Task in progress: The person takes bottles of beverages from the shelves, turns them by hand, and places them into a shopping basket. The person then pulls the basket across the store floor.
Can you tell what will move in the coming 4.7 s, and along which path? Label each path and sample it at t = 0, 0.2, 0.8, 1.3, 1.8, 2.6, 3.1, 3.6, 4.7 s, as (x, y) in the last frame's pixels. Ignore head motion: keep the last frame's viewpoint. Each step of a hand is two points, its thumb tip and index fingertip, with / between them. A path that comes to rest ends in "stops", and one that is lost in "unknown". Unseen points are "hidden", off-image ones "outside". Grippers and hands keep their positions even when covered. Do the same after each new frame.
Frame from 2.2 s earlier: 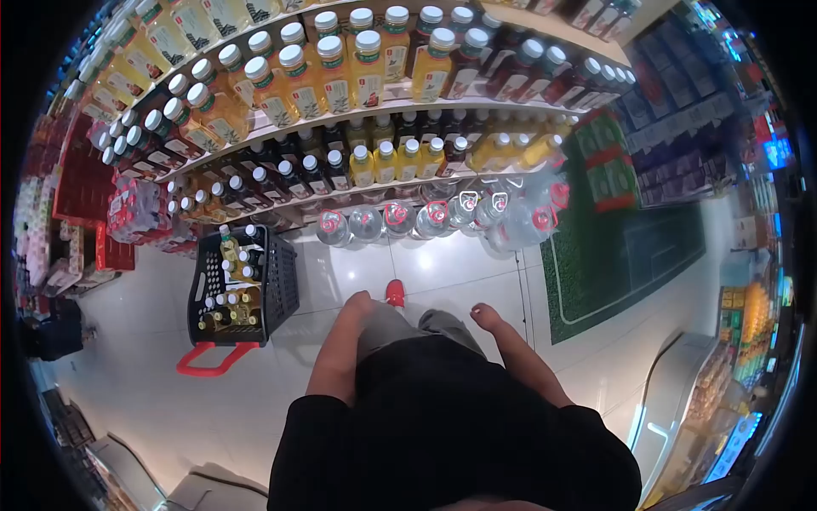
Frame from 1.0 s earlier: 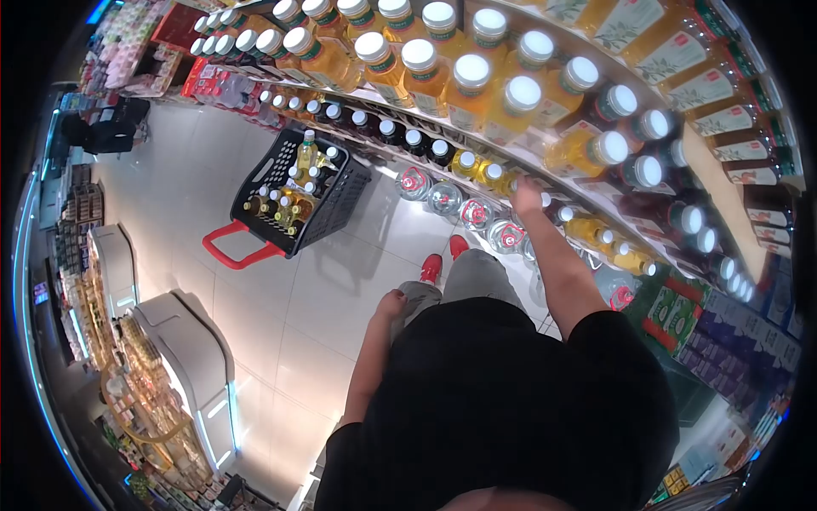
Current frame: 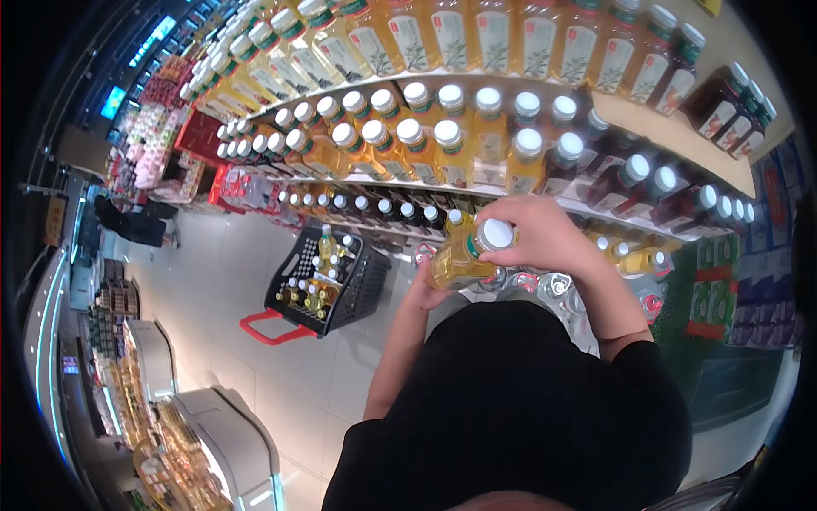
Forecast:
yellow jasmine tea bottle: (465, 257) (495, 228) (565, 262) (569, 279) (559, 266) (562, 260) (564, 254) (571, 248) (584, 209)
left hand: (430, 252)/(456, 242) (424, 251)/(486, 238) (490, 291)/(548, 296) (485, 299)/(536, 299) (483, 287)/(539, 290) (486, 279)/(537, 280) (487, 276)/(540, 278) (495, 272)/(550, 281) (509, 295)/(458, 219)
right hand: (492, 257)/(486, 222) (509, 182)/(516, 142) (641, 198)/(603, 123) (657, 254)/(636, 172) (636, 233)/(606, 158) (632, 240)/(606, 164) (639, 224)/(608, 150) (644, 209)/(610, 141) (673, 156)/(620, 115)

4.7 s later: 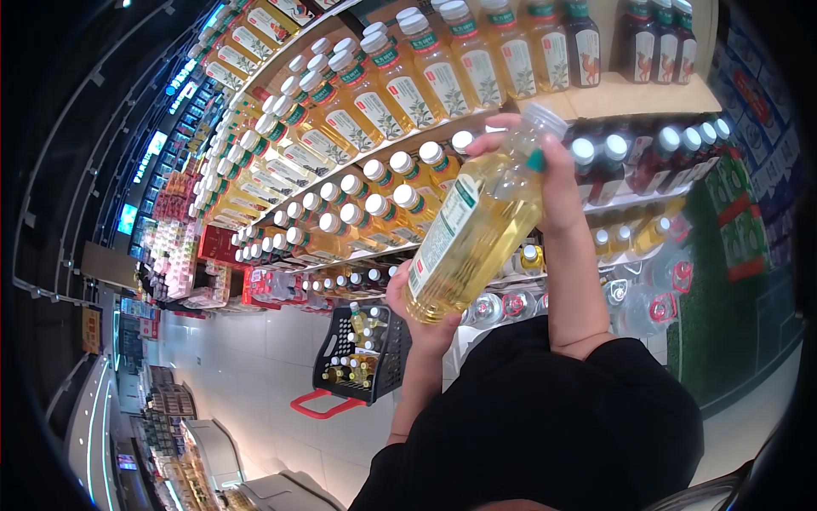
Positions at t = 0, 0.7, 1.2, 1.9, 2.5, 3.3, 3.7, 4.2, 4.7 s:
yellow jasmine tea bottle: (477, 224) (494, 248) (510, 241) (484, 252) (475, 263) (413, 280) (370, 337) (351, 361) (304, 364)
left hand: (459, 317)/(403, 268) (509, 345)/(454, 326) (515, 349)/(479, 312) (484, 350)/(400, 259) (483, 334)/(469, 275) (416, 354)/(358, 329) (375, 373)/(382, 346) (362, 384)/(371, 365) (314, 376)/(323, 367)
right hand: (544, 131)/(490, 124) (550, 121)/(507, 127) (560, 120)/(521, 123) (480, 157)/(459, 160) (459, 201)/(418, 211) (479, 166)/(457, 171) (341, 322)/(338, 290) (329, 362)/(314, 340) (284, 360)/(281, 347)

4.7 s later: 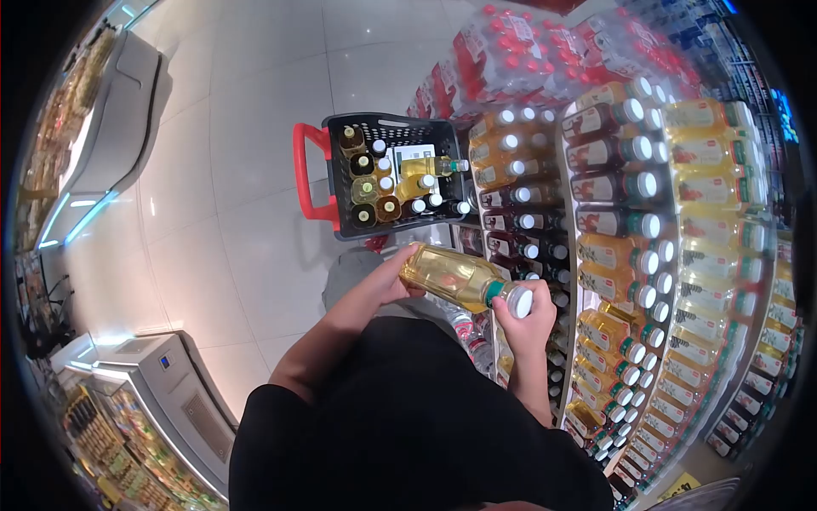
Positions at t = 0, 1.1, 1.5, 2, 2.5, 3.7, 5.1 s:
yellow jasmine tea bottle: (460, 278) (481, 184) (478, 184) (474, 184) (472, 193) (476, 191) (431, 178)
yellow jasmine tea bottle: (428, 167) (428, 168) (427, 170) (424, 175) (418, 177) (407, 165) (408, 165)
left hand: (412, 244)/(431, 255) (464, 168)/(467, 162) (467, 170)/(469, 167) (459, 175)/(460, 174) (459, 194)/(458, 197) (442, 178)/(442, 178) (427, 182)/(431, 154)
right hand: (492, 299)/(517, 289) (484, 193)/(500, 184) (481, 193)/(496, 184) (477, 192)/(492, 183) (473, 202)/(489, 192) (475, 199)/(492, 190) (436, 181)/(438, 170)

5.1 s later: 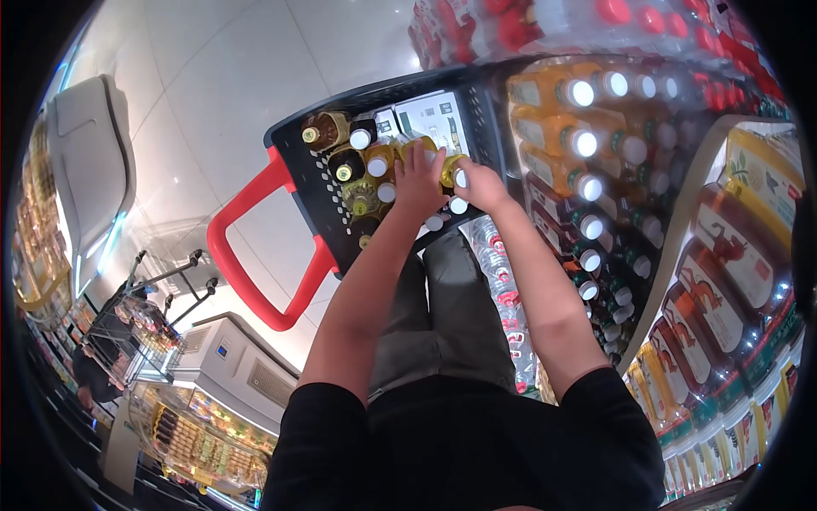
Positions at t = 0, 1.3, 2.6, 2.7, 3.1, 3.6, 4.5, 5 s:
black shopping basket with red handle: (387, 164) (387, 164) (395, 161) (398, 161) (403, 161) (398, 152) stops
yellow jasmine tea bottle: (452, 172) (477, 138) (491, 185) stops
yellow jasmine tea bottle: (414, 153) hidden (454, 188) stops
left hand: (444, 195)/(445, 150) (488, 161)/(497, 143) (356, 255)/(354, 247) (349, 268)/(350, 260) (402, 277)/(396, 270) (455, 369)/(453, 360) (463, 342)/(460, 331) (413, 325)/(411, 319)
right hand: (458, 189)/(461, 167) (477, 208)/(500, 180) (474, 353)/(478, 345) (474, 361)/(477, 354) (471, 375)/(476, 366) (453, 400)/(451, 396) (506, 397)/(512, 390) (566, 357)/(584, 352)

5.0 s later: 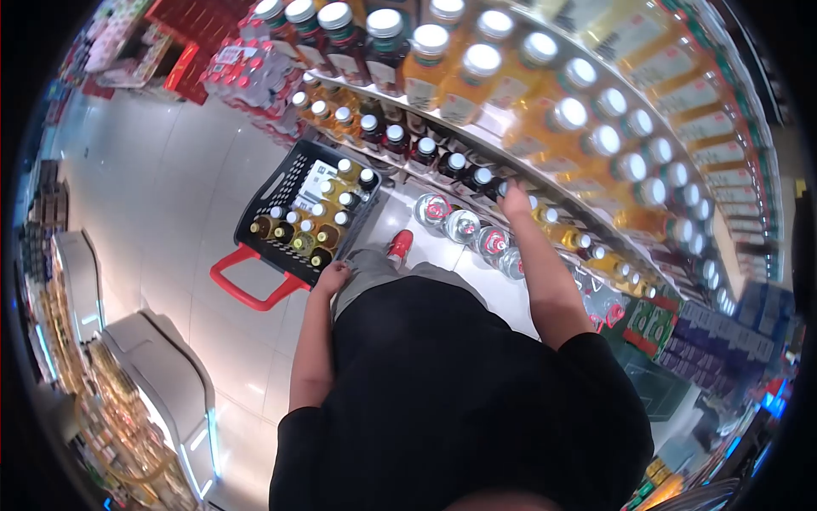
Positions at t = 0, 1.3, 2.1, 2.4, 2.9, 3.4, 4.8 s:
dark red tea bottle with camel label: (499, 192) (463, 251) (443, 260) (449, 265) (458, 291) (463, 348) (441, 400)
left hand: (347, 271)/(347, 270) (428, 217)/(459, 251) (394, 232)/(437, 258) (405, 243)/(441, 265) (424, 275)/(455, 299) (436, 350)/(463, 364) (413, 426)/(438, 426)
right hand: (500, 200)/(510, 181) (513, 184)/(512, 155) (439, 268)/(465, 160) (444, 279)/(476, 174) (471, 322)/(527, 245) (482, 401)/(537, 353) (449, 462)/(489, 440)

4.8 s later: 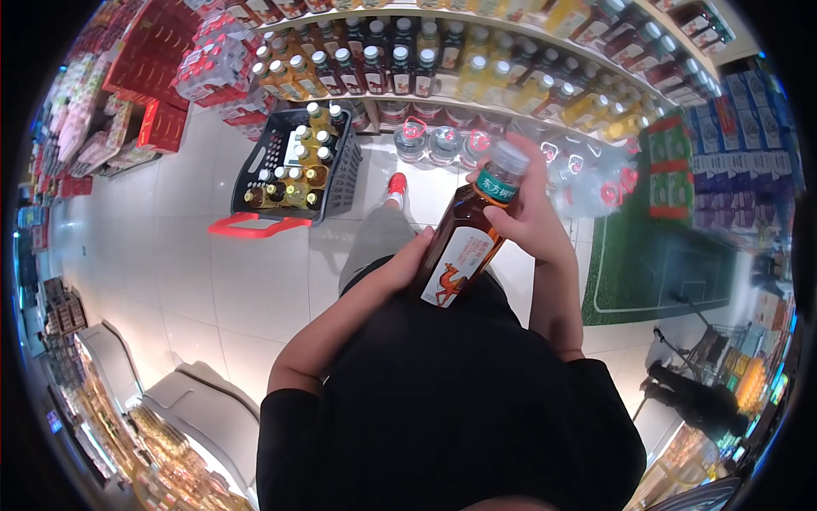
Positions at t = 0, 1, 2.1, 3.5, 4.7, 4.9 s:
dark red tea bottle with camel label: (468, 233) (366, 163) (249, 143) (268, 153) (276, 141) (282, 129)
left hand: (430, 220)/(469, 231) (351, 173)/(371, 179) (258, 147)/(264, 145) (288, 174)/(296, 172) (302, 199)/(309, 198) (305, 200)/(311, 199)
right hand: (487, 210)/(510, 136) (330, 121)/(335, 94) (244, 137)/(236, 133) (284, 148)/(270, 144) (281, 133)/(278, 126) (287, 119)/(284, 115)

